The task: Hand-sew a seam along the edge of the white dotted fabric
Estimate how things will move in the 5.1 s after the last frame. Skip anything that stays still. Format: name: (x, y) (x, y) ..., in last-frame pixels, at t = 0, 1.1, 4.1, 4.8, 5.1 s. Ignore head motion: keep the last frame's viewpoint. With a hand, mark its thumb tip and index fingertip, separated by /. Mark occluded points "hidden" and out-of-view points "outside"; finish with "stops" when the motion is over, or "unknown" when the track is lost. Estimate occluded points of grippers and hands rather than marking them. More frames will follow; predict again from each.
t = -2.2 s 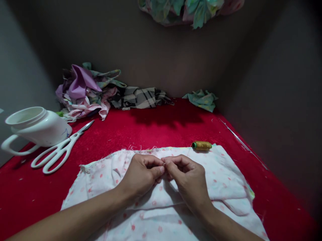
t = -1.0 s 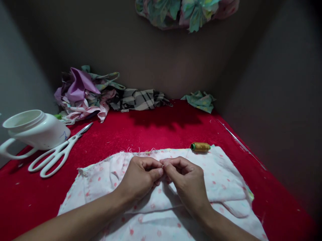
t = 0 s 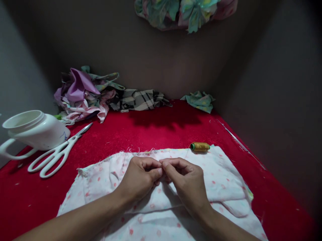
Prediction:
left hand: (164, 171)/(167, 175) (163, 173)/(167, 178) (162, 165)/(162, 169) (161, 166)/(164, 173) (163, 170)/(166, 175)

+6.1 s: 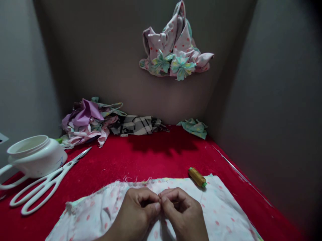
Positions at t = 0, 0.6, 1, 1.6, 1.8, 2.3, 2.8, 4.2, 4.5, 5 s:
sewing needle: (159, 200) (159, 200) (159, 200) (159, 200) (159, 200) (159, 201) (159, 201) (153, 188) (156, 193) (151, 192)
left hand: (159, 208)/(165, 210) (157, 210)/(165, 210) (158, 209)/(167, 208) (159, 207)/(166, 209) (159, 208)/(167, 208) (162, 207)/(168, 207) (161, 208)/(168, 208) (156, 196)/(159, 198) (158, 198)/(159, 206) (155, 197)/(152, 206)

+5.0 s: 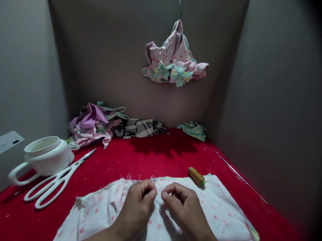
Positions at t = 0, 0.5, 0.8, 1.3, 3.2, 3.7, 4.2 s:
sewing needle: (154, 187) (157, 188) (159, 190) (160, 191) (155, 182) (160, 188) (162, 190)
thin strand of thread: (162, 194) (162, 199) (162, 202) (163, 200) (166, 221) hidden hidden
left hand: (158, 192)/(155, 200) (158, 194)/(156, 201) (160, 196)/(157, 205) (160, 196)/(159, 205) (158, 187)/(155, 195) (160, 194)/(159, 200) (162, 198)/(164, 202)
right hand: (163, 191)/(163, 198) (171, 187)/(166, 179) (162, 199)/(163, 203) (165, 198)/(165, 205) (164, 216)/(167, 229) unknown

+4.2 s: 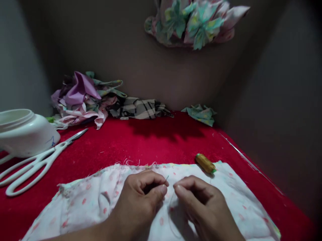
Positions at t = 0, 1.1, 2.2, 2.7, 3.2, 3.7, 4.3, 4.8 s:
sewing needle: (167, 180) (174, 181) (174, 184) stops
left hand: (166, 189)/(169, 195) (176, 191)/(179, 199) (175, 192)/(184, 195) (175, 192)/(186, 195) (177, 193)/(188, 194) (174, 194)/(180, 198) (176, 194)/(180, 199) (180, 193)/(182, 198)

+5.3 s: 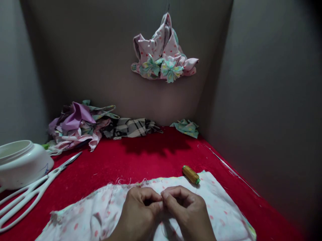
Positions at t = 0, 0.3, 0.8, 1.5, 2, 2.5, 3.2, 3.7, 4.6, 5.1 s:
left hand: (165, 204)/(168, 211) (166, 205)/(169, 212) (166, 205)/(169, 212) (166, 205)/(168, 212) (166, 206)/(168, 213) (167, 205)/(169, 213) (166, 205)/(168, 212) (166, 204)/(168, 214) (161, 204)/(167, 211) (158, 193)/(163, 194)

